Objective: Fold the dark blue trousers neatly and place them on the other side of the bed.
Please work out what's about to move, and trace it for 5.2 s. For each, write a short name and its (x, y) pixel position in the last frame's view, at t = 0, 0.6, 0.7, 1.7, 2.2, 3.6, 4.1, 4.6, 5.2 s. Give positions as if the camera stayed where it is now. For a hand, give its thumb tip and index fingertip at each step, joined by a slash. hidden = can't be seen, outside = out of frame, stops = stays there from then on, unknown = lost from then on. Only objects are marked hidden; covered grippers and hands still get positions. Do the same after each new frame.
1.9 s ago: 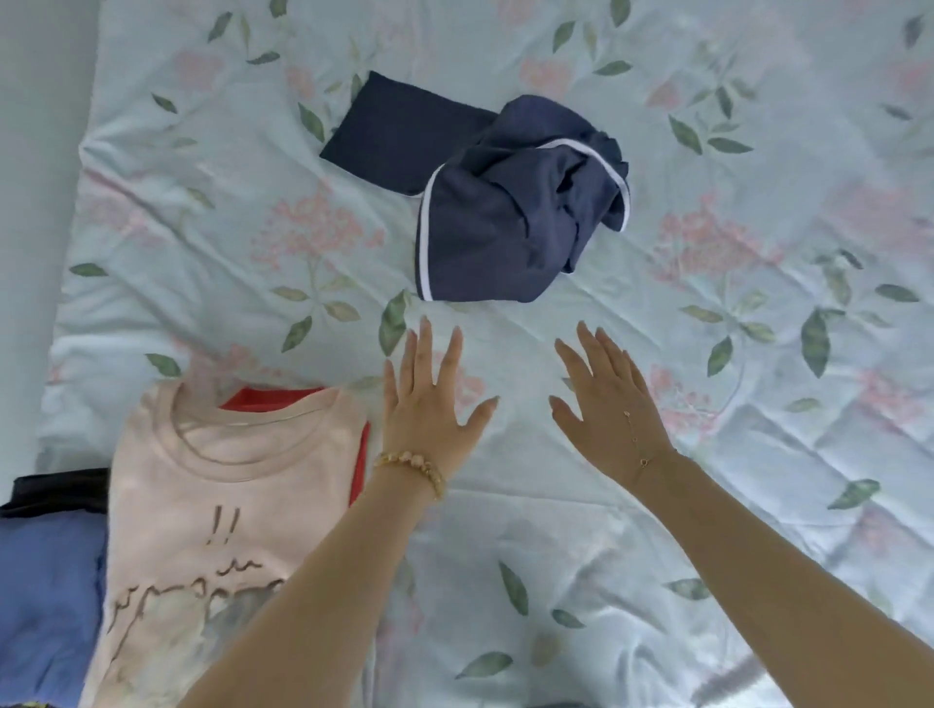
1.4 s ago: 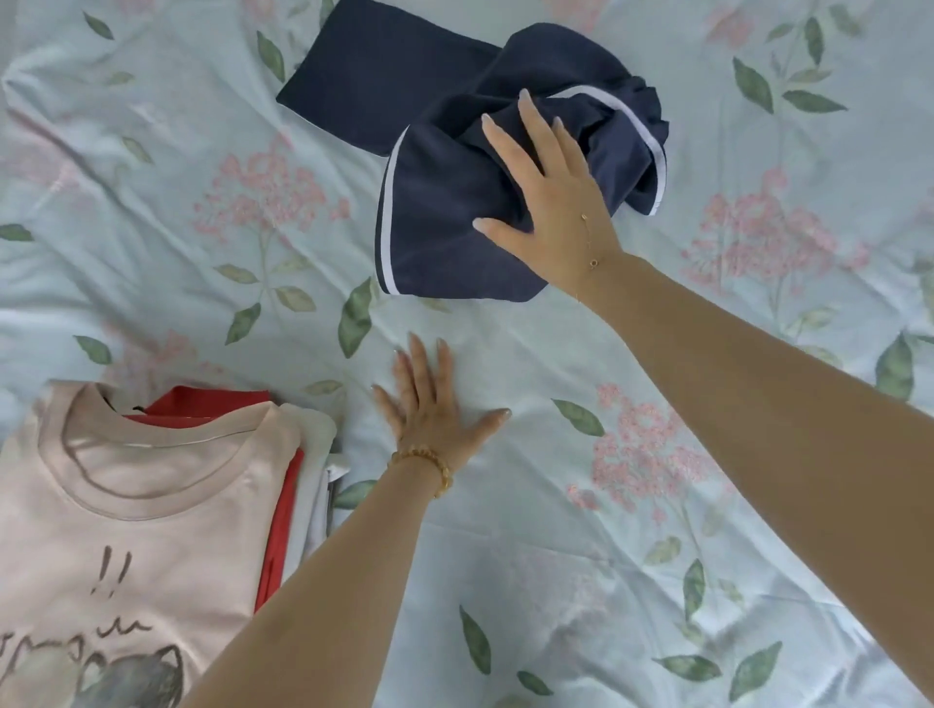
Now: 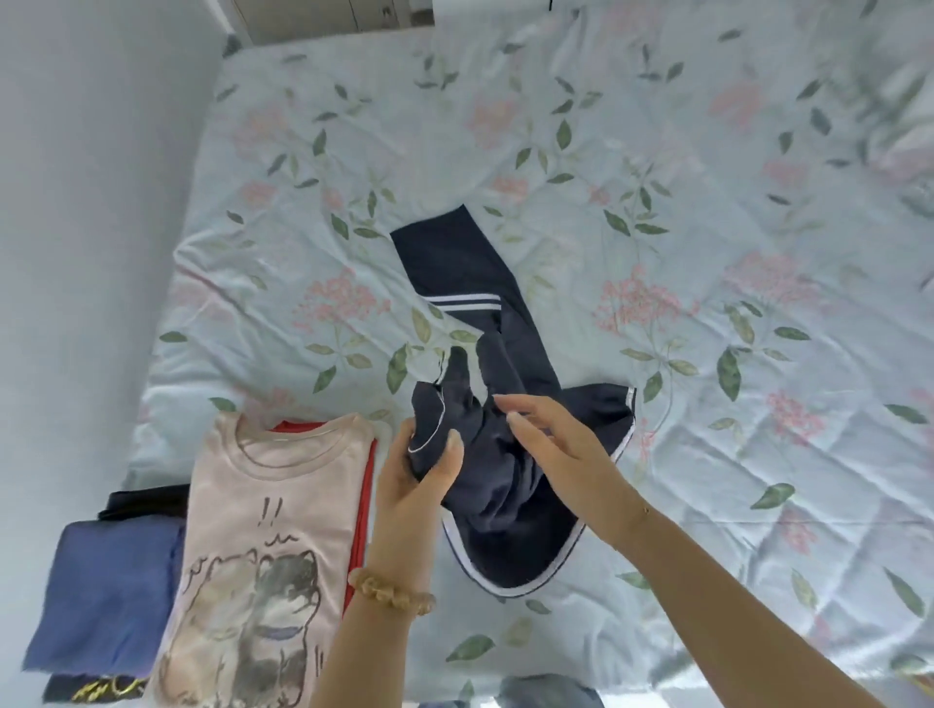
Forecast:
dark blue trousers with white stripes: (499, 453) hidden hidden hidden hidden hidden hidden hidden (747, 395)

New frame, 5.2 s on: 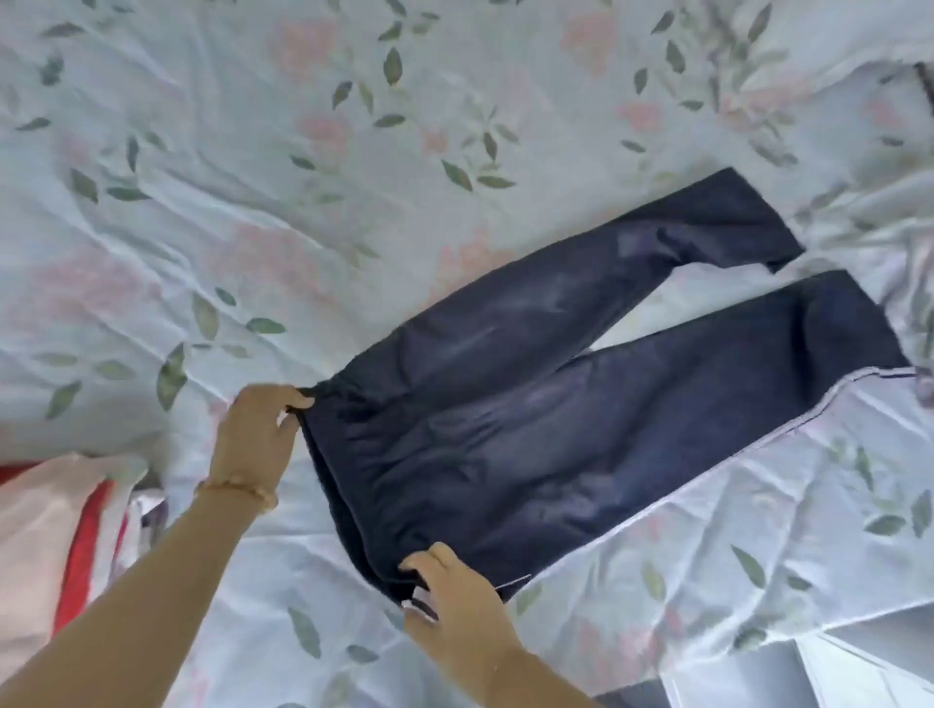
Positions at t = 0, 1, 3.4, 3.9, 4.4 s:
dark blue trousers with white stripes: (562, 394) (496, 418) (444, 522) (444, 533) (436, 513)
left hand: (288, 419)/(309, 405) (368, 583)/(335, 521) outside (334, 641)/(282, 614) (297, 444)/(270, 421)
right hand: (403, 596)/(399, 561) (564, 532)/(552, 513) outside (490, 665)/(489, 627) (460, 443)/(452, 436)

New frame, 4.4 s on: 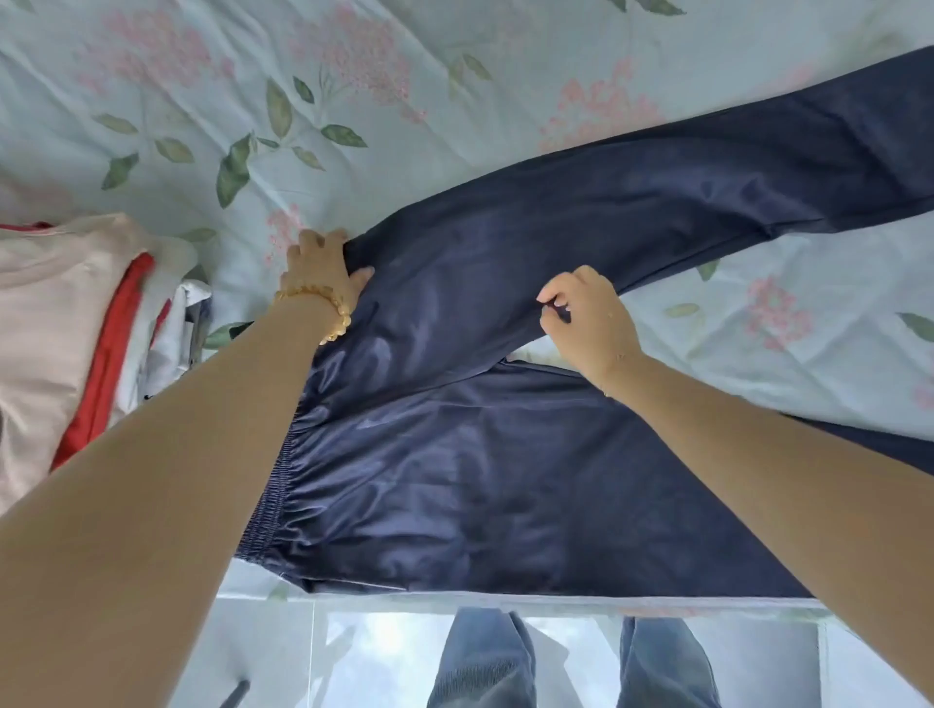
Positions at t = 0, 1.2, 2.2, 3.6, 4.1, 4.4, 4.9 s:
dark blue trousers with white stripes: (504, 380) (546, 433) (600, 485) (741, 497) (721, 487) (735, 489) (744, 499)
left hand: (364, 268)/(338, 237) (362, 434)/(378, 439) (409, 534)/(383, 496) (828, 519)/(830, 498) (823, 506)/(826, 466) (882, 599)/(892, 556) (878, 604)/(882, 581)
right hand: (553, 305)/(544, 297) (609, 444)/(606, 431) (659, 558)/(672, 526) (929, 516)/(933, 484) outside outside outside

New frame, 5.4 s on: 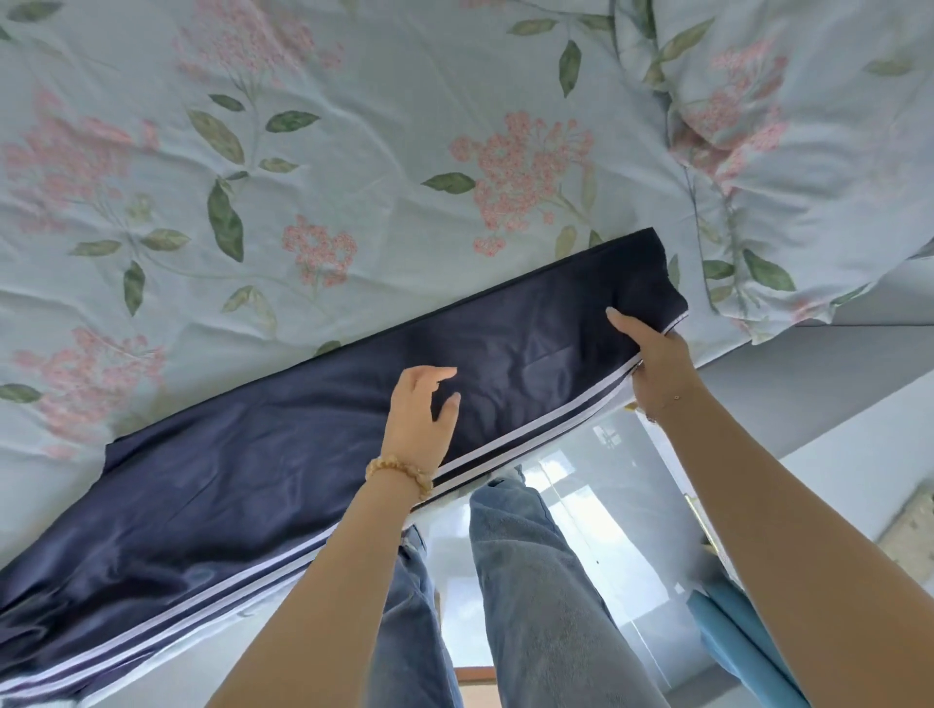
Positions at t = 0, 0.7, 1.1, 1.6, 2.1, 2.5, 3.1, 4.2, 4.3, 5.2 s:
dark blue trousers with white stripes: (343, 438) (277, 473) (208, 522) (211, 525) (172, 548) (157, 555) (144, 569) (34, 624) (32, 630) outside
left hand: (453, 395)/(456, 371) (142, 446)/(109, 421) (127, 541)/(146, 518) (136, 532)/(154, 522) outside (36, 595)/outside (252, 582)/(222, 529) outside outside outside
right hand: (607, 313)/(610, 307) (350, 469)/(349, 463) (275, 473)/(295, 498) (166, 624)/(163, 579) (246, 541)/(225, 477) (231, 575)/(190, 507) (277, 479)/(286, 461) outside outside outside

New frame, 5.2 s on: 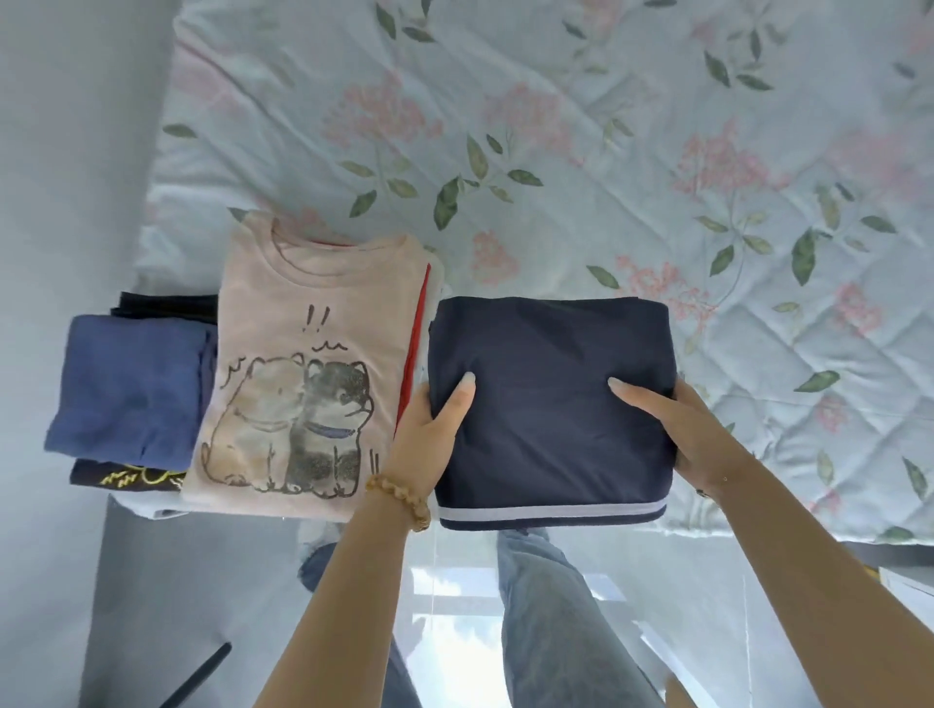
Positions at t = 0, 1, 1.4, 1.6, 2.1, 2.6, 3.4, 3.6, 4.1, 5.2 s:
dark blue trousers with white stripes: (552, 409) (96, 402) (155, 400) (158, 398) (158, 398) (157, 395) (126, 390) (125, 389) outside outside
stack of folded blue and black clothes: (134, 397) (134, 397) (134, 397) (134, 397) (134, 397) (193, 300) (169, 298) (164, 295) hidden hidden
left hand: (472, 373)/(469, 367) (38, 454)/(96, 444) (125, 450)/(145, 461) (46, 432)/outside (110, 372)/(79, 350) (106, 364)/(143, 378) (68, 354)/(108, 363) (82, 350)/(121, 371) outside outside
right hand: (609, 386)/(606, 360) (40, 331)/(60, 305) (154, 314)/(172, 285) (116, 385)/(119, 343) (169, 382)/(171, 339) (170, 394)/(228, 386) (131, 370)/(212, 367) (117, 368)/(183, 364) outside/(3, 339) outside

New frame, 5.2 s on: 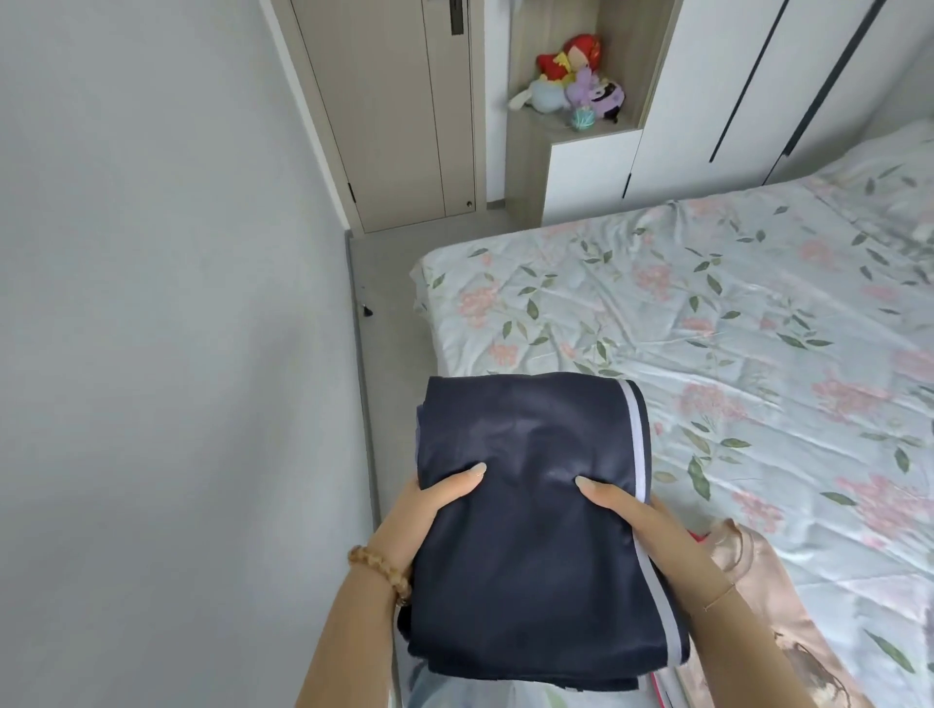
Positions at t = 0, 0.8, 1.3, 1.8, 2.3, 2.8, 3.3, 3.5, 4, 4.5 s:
dark blue trousers with white stripes: (537, 526) (466, 317) (449, 224) (465, 190) (473, 255) stops
stack of folded blue and black clothes: hidden hidden hidden hidden (503, 218) (487, 208) (478, 350) stops
left hand: (489, 466)/(484, 458) (440, 281)/(430, 296) (435, 198)/(437, 215) (460, 167)/(462, 180) (479, 237)/(484, 245) (485, 237)/(486, 239) (469, 266)/(477, 252) (471, 266)/(478, 253) (476, 224)/(473, 201) (511, 215)/(517, 176)
right hand: (578, 483)/(565, 472) (491, 276)/(493, 288) (469, 197)/(476, 213) (480, 178)/(487, 196) (473, 253)/(481, 268) (491, 248)/(497, 269) (482, 254)/(500, 248) (483, 256)/(500, 250) (493, 225)/(510, 210) (520, 227)/(544, 205)

